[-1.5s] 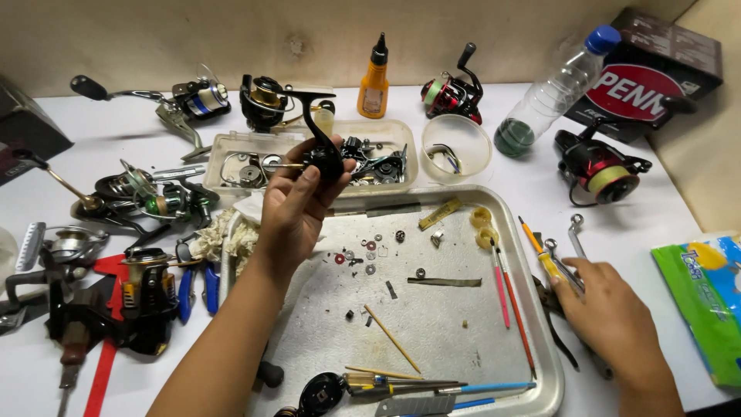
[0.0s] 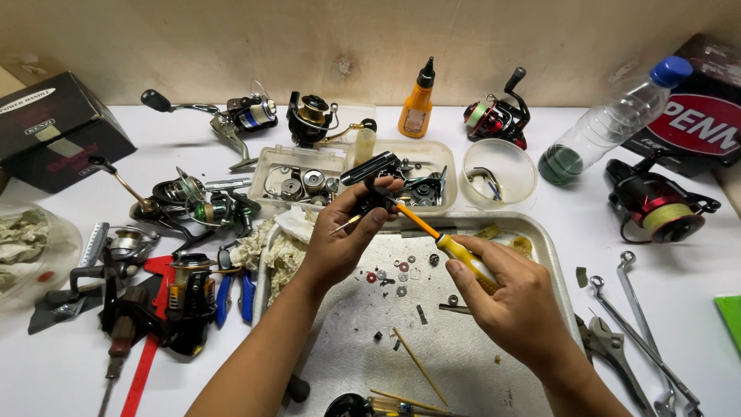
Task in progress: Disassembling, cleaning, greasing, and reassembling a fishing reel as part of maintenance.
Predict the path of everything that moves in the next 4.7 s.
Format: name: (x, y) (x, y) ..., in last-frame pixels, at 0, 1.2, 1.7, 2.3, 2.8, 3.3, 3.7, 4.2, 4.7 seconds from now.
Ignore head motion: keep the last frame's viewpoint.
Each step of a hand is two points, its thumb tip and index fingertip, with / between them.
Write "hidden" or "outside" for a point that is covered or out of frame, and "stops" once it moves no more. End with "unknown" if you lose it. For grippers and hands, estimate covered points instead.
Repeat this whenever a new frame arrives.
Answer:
black fishing reel body: (375, 197) (384, 205) (382, 206) (386, 213) (388, 216) (382, 214) (380, 217) stops
left hand: (383, 212)/(390, 179) (400, 228)/(404, 205) (398, 229)/(403, 205) (399, 228)/(406, 197) (395, 230)/(401, 200) (390, 228)/(396, 192) stops
right hand: (452, 267)/(452, 241) (439, 267)/(449, 240) (442, 265)/(448, 241) (465, 261)/(443, 267) (457, 256)/(439, 266) (452, 255)/(439, 243) (451, 255)/(431, 254) (446, 258)/(433, 248) (438, 261)/(433, 244)

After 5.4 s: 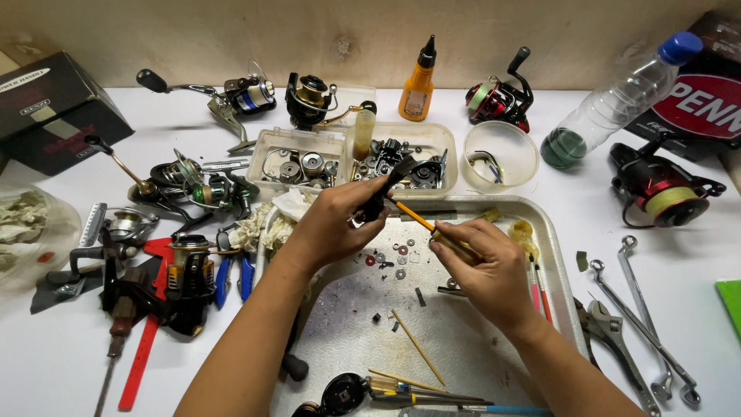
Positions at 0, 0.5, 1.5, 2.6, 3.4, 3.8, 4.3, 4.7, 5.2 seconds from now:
right hand: (433, 241)/(434, 220) (435, 245)/(439, 222) (448, 238)/(435, 227) (434, 246)/(434, 214) (439, 245)/(431, 214) (450, 249)/(448, 209) (442, 257)/(442, 211) (433, 253)/(430, 221) (450, 254)/(439, 231)

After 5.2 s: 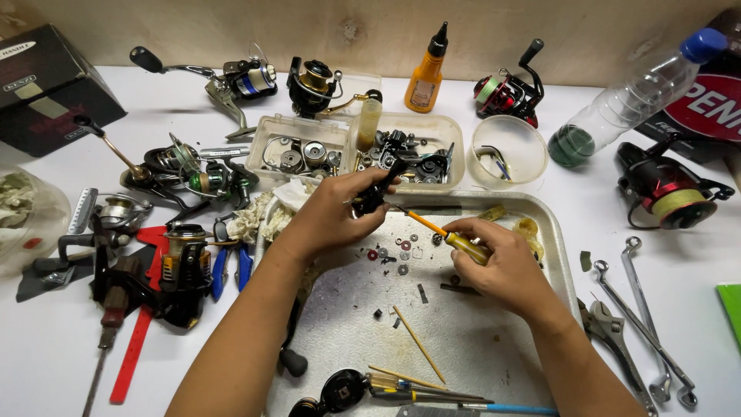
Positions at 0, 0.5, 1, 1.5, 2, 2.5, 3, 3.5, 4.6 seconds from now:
black fishing reel body: (370, 198) (376, 208) (375, 208) (370, 197) (372, 169) (390, 173) (390, 182) (397, 192) (397, 173)
yellow-handled screwdriver: (457, 242) (455, 245) (458, 244) (577, 226) (602, 306) stops
black reel side cover: hidden hidden hidden hidden hidden hidden (401, 190) (411, 198) (461, 243)
left hand: (385, 208)/(398, 174) (389, 223)/(401, 195) (388, 223)/(400, 200) (392, 213)/(393, 195) (377, 185)/(380, 149) (399, 200)/(389, 134) (412, 218)/(401, 157) (416, 225)/(406, 173) (397, 201)/(393, 139)
right hand: (456, 251)/(445, 227) (453, 255)/(443, 233) (458, 257)/(444, 234) (570, 238)/(564, 212) (595, 317)/(601, 296) (527, 222)/(530, 208) (414, 200)/(408, 196) (424, 206)/(418, 208) (482, 245)/(477, 243)

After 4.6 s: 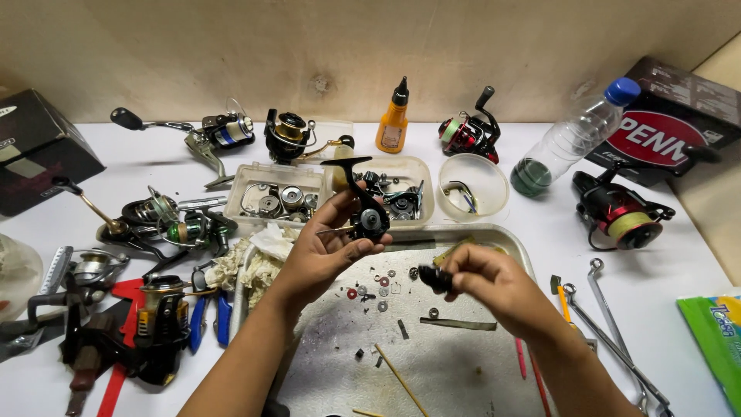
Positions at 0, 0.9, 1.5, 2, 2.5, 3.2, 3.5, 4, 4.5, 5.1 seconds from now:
black fishing reel body: (368, 217) (379, 230) (392, 242) (398, 247) (398, 247) (379, 228) (376, 241) (367, 233) (312, 261) (289, 274)
black reel side cover: (434, 278) (430, 354) (426, 346) (426, 346) (426, 346) (426, 346) (431, 348) (471, 314) (465, 330) (469, 345)
left hand: (370, 243)/(363, 184) (376, 259)/(374, 201) (385, 269)/(384, 212) (393, 275)/(389, 220) (393, 276)/(390, 221) (379, 256)/(363, 200) (371, 269)/(372, 224) (369, 260)/(337, 189) (316, 294)/(289, 205) (289, 301)/(278, 237)
right hand: (454, 279)/(450, 277) (441, 366)/(450, 370) (391, 267)/(393, 234) (394, 270)/(401, 245) (394, 271)/(401, 245) (444, 346)/(446, 342) (438, 366)/(445, 365) (494, 325)/(478, 318) (487, 332)/(475, 342) (493, 350)/(472, 347)

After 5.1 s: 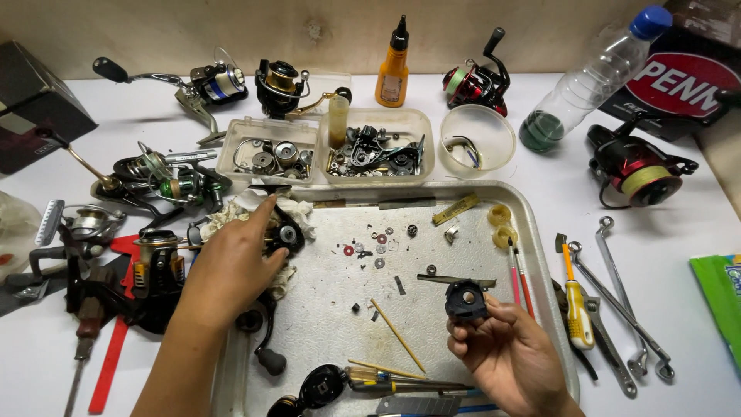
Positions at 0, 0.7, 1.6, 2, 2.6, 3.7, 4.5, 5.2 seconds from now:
black reel side cover: (465, 301) (447, 264) (406, 208) (405, 208) (403, 204) (392, 199) stops
pink paintbrush: (515, 285) (515, 285) (516, 293) (543, 276) (544, 275) (520, 256) (554, 243) (662, 245)
left hand: (284, 258)/(272, 194) (435, 289)/(456, 239) (406, 236)/(408, 196) (406, 237)/(408, 196) (403, 233)/(403, 192) (392, 227)/(388, 183) (392, 227)/(391, 185) (393, 230)/(394, 188)
right hand: (490, 307)/(470, 304) (469, 275)/(447, 268) (518, 286)/(509, 280) (527, 268)/(522, 260) (518, 264)/(518, 253) (501, 263)/(499, 243) (542, 245)/(532, 230) (635, 235)/(622, 228)

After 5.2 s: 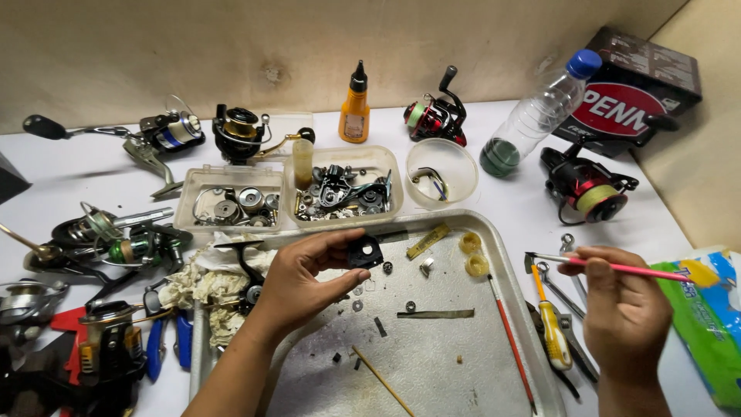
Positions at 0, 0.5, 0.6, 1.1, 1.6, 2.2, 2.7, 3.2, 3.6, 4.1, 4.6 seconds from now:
black reel side cover: (364, 251) (367, 254) (367, 254) (368, 255) (366, 255) (368, 254) (376, 261) (381, 267) stops
pink paintbrush: (619, 269) (528, 260) (525, 260) (518, 258) (513, 259) (560, 239) (459, 253) (456, 253) (448, 255) (445, 260) (445, 265)
left hand: (367, 278)/(364, 233) (365, 280)/(365, 235) (365, 279)/(365, 235) (366, 279)/(364, 236) (365, 279)/(365, 233) (371, 281)/(369, 231) (382, 286)/(375, 251) (388, 293)/(382, 254) stops
right hand: (594, 261)/(582, 254) (513, 259)/(511, 256) (510, 258)/(508, 256) (503, 258)/(501, 260) (500, 259)/(500, 259) (551, 237)/(545, 227) (444, 255)/(441, 252) (443, 254)/(444, 249) (433, 256)/(432, 255) (427, 261)/(426, 255) (424, 267)/(424, 263)

